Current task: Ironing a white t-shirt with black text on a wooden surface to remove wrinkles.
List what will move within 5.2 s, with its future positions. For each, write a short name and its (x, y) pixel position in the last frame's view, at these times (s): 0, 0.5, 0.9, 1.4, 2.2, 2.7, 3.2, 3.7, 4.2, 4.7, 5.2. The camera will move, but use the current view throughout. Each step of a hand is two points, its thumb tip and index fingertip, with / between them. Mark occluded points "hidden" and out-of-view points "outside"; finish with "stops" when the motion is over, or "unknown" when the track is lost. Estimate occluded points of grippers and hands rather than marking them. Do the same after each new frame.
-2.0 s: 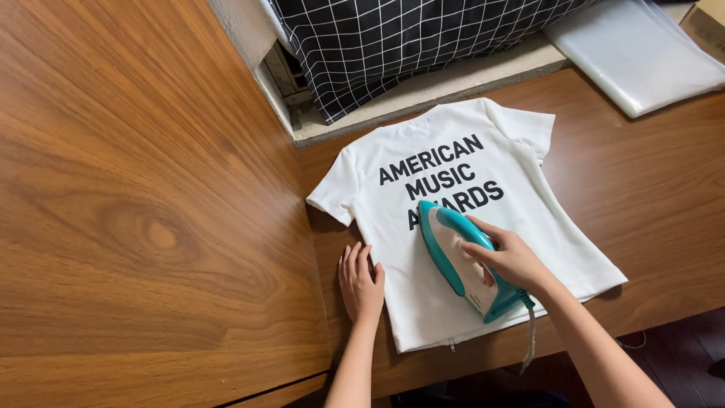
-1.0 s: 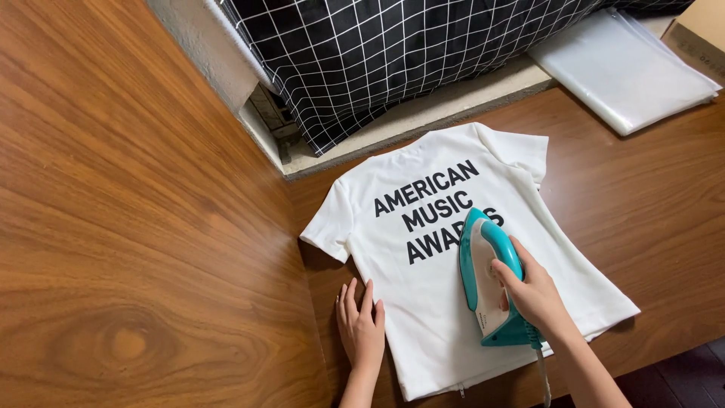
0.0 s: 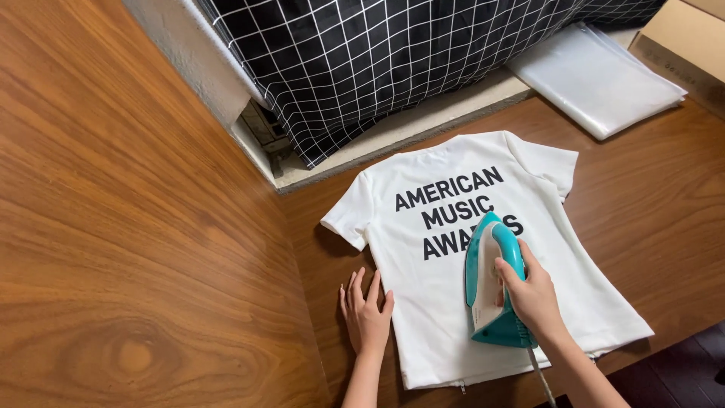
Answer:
teal and white steam iron: (497, 281) (490, 276) (488, 280) (490, 275) (482, 280) (475, 275) (477, 272) (478, 276) (483, 276) (483, 276) (483, 271)
right hand: (499, 260)/(500, 240) (492, 256)/(497, 229) (487, 271)/(476, 238) (485, 257)/(491, 226) (484, 271)/(474, 242) (471, 257)/(468, 227) (477, 256)/(468, 224) (483, 266)/(469, 231) (484, 264)/(476, 231) (486, 264)/(470, 228) (484, 253)/(474, 223)

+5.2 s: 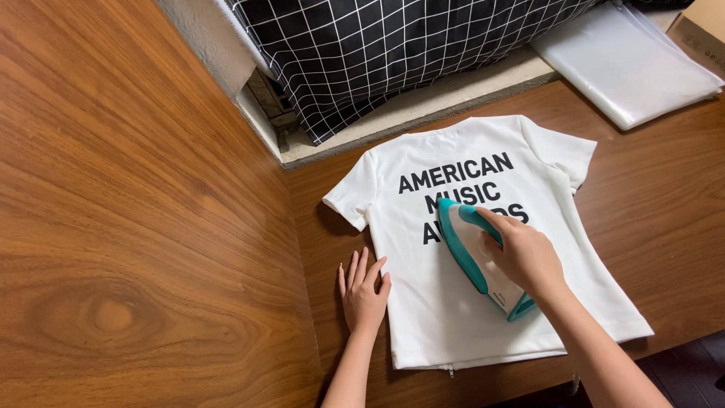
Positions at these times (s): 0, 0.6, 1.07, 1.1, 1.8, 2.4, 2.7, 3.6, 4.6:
left hand: (387, 274)/(385, 259) (387, 274)/(384, 259) (387, 275)/(385, 259) (387, 275)/(385, 259) (387, 275)/(384, 260) (385, 275)/(385, 259) (385, 275)/(385, 258) (383, 276)/(369, 250) (382, 276)/(383, 258)
right hand: (487, 240)/(480, 208) (494, 235)/(493, 204) (498, 236)/(496, 203) (498, 237)/(495, 203) (493, 247)/(482, 211) (483, 244)/(474, 216) (495, 235)/(491, 205) (491, 243)/(482, 216) (493, 242)/(489, 212)

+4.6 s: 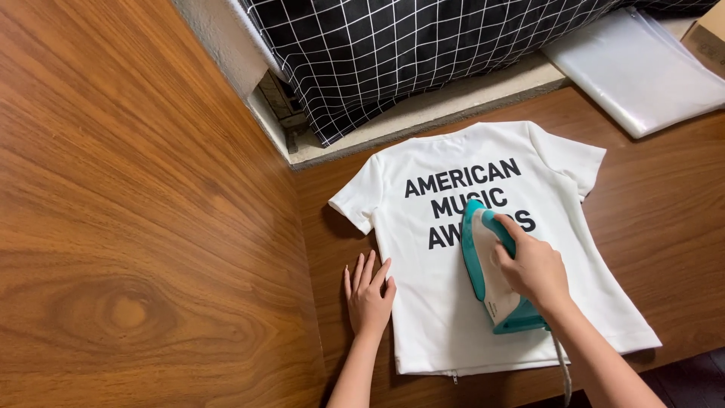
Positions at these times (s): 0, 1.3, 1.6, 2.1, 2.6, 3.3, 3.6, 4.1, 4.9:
right hand: (501, 247)/(497, 217) (493, 257)/(483, 227) (504, 247)/(501, 218) (503, 252)/(498, 222) (504, 253)/(498, 223) (504, 255)/(499, 225) (499, 260)/(491, 230) (500, 257)/(500, 226) (497, 258)/(497, 228)

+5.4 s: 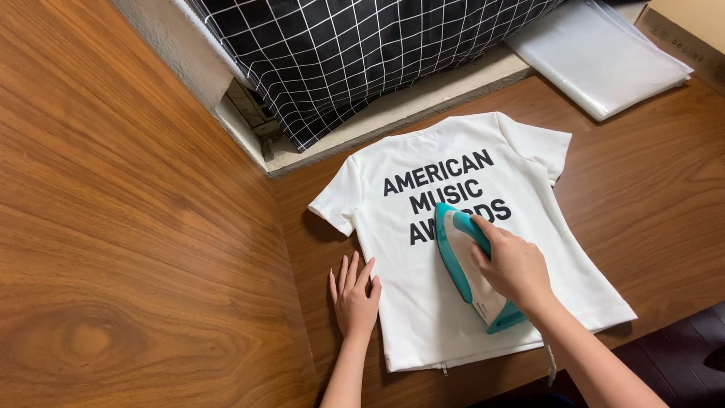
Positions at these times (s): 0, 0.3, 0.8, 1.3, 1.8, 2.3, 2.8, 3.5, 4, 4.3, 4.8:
teal and white steam iron: (476, 267) (471, 270) (470, 271) (479, 264) (423, 212) (416, 201) (460, 269) (473, 165) (463, 239) (458, 276) (409, 209)
left hand: (374, 277)/(373, 259) (374, 277)/(374, 259) (374, 278)/(373, 259) (379, 274)/(368, 253) (378, 262)/(352, 241) (377, 260)/(361, 241) (381, 265)/(368, 244) (385, 270)/(377, 249) (381, 266)/(373, 249) stops
right hand: (474, 246)/(476, 218) (468, 257)/(461, 225) (469, 255)/(460, 224) (475, 243)/(491, 223) (417, 198)/(428, 181) (407, 183)/(421, 166) (456, 258)/(480, 235) (479, 132)/(478, 124) (460, 219)/(475, 200) (455, 263)/(458, 236) (399, 189)/(407, 175)

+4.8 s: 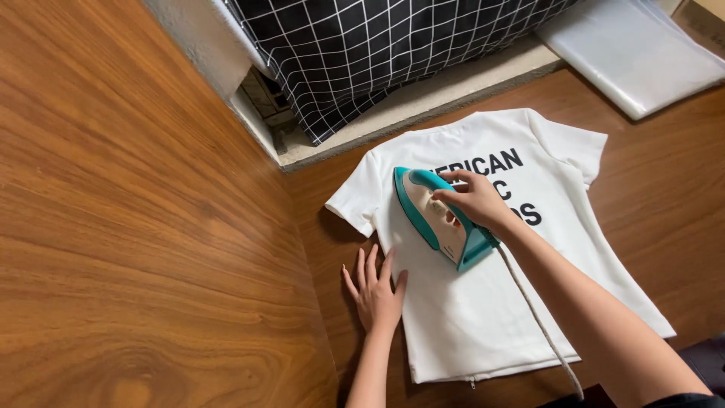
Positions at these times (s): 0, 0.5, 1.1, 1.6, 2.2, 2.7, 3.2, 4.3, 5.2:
teal and white steam iron: (442, 215) (439, 208) (509, 272) (497, 246) (487, 236) stops
right hand: (433, 195)/(439, 178) (433, 183)/(441, 166) (508, 248)/(501, 235) (497, 235)/(493, 202) (481, 212)/(487, 190) (483, 211)/(485, 187) (484, 214)/(481, 187) (481, 218)/(481, 189) (485, 211)/(489, 187)

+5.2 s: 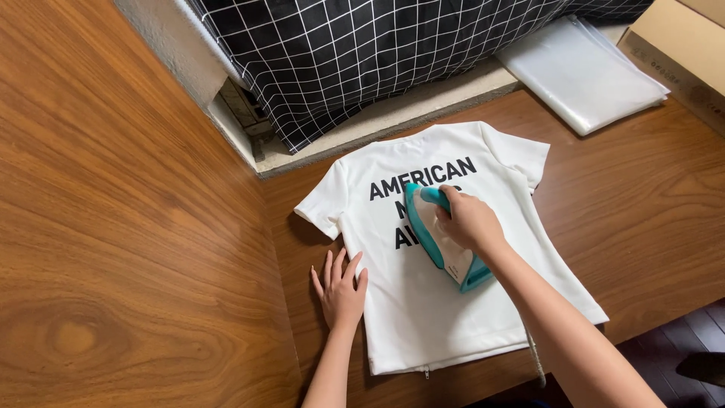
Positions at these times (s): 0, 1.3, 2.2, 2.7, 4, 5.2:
right hand: (439, 212)/(444, 190) (441, 202)/(448, 180) (439, 214)/(439, 179) (450, 207)/(452, 172) (448, 204)/(448, 192) (451, 206)/(454, 187)

